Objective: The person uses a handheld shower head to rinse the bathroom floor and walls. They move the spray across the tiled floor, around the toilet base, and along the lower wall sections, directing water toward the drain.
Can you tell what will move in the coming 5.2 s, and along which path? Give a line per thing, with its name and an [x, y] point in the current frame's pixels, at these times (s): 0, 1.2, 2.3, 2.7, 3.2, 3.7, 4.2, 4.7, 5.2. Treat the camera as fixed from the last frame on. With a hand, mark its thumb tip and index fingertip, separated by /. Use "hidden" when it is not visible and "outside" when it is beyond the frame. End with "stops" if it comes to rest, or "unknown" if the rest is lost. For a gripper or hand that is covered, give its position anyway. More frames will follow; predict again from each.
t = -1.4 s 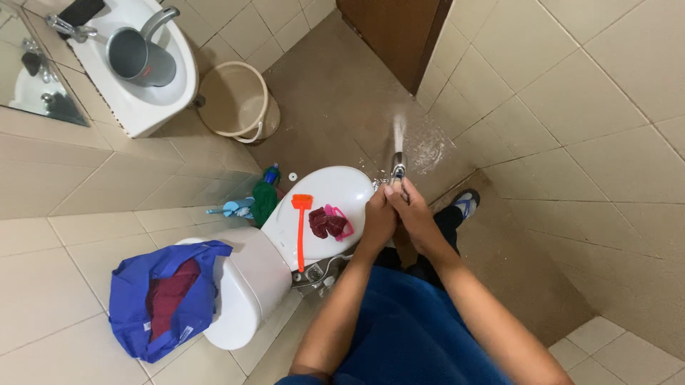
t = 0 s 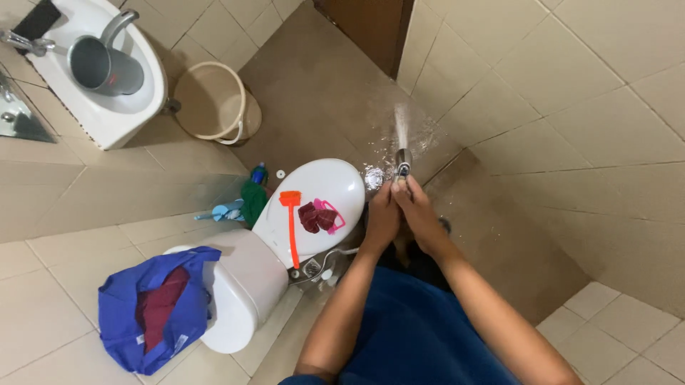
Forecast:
chrome handheld sprayer with white hose: [404, 169] [451, 236] [486, 286] [510, 310] [514, 303] [513, 304] [511, 279] [500, 273] [486, 267]
left hand: [399, 186]/[404, 189] [451, 255]/[449, 245] [487, 304]/[484, 297] [509, 334]/[505, 321] [513, 328]/[509, 319] [514, 326]/[510, 319] [512, 301]/[507, 287] [501, 290]/[502, 287] [490, 283]/[494, 280]
right hand: [396, 186]/[390, 188] [453, 250]/[441, 248] [494, 301]/[474, 297] [514, 326]/[499, 327] [517, 320]/[503, 322] [516, 317]/[504, 318] [517, 295]/[508, 301] [506, 285]/[497, 292] [494, 278]/[487, 285]

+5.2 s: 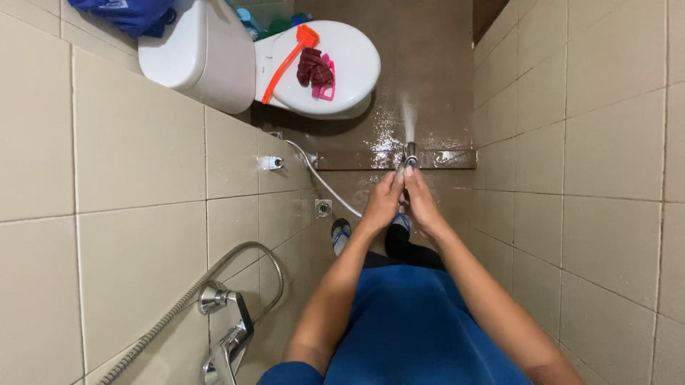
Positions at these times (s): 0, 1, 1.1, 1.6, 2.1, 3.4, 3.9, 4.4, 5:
chrome handheld sprayer with white hose: [411, 160] [391, 156] [390, 157] [371, 155] [355, 154] [347, 146] [339, 147] [341, 136] [344, 107]
left hand: [402, 175]/[407, 184] [387, 171]/[394, 176] [385, 173]/[392, 178] [370, 173]/[375, 177] [358, 170]/[363, 173] [361, 156]/[365, 154] [357, 156]/[359, 151] [360, 142]/[360, 139] [362, 110]/[359, 107]
right hand: [409, 171]/[398, 178] [392, 165]/[381, 174] [390, 166]/[380, 175] [374, 163]/[364, 174] [359, 159]/[355, 175] [356, 147]/[365, 161] [349, 146]/[357, 159] [353, 133]/[362, 142] [355, 100]/[362, 114]

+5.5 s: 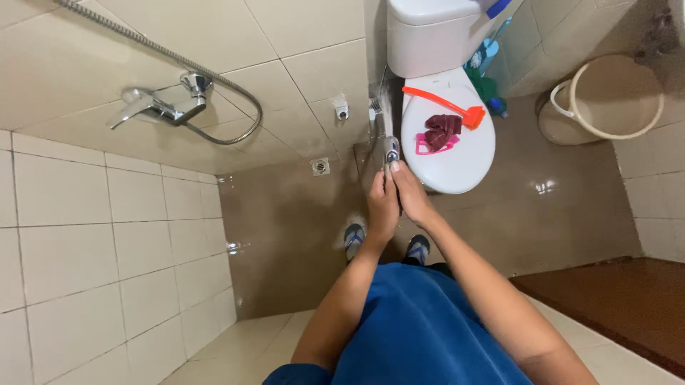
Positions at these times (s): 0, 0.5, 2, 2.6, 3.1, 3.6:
chrome handheld sprayer with white hose: [392, 154] [374, 146] [351, 136] [356, 137] stops
left hand: [389, 172]/[396, 170] [371, 165]/[378, 166] [345, 156]/[351, 151] [350, 155]/[357, 154] [355, 153]/[362, 150] [357, 153]/[365, 152]
right hand: [397, 164]/[389, 173] [378, 157]/[372, 167] [352, 147]/[347, 158] [357, 147]/[351, 157] stops

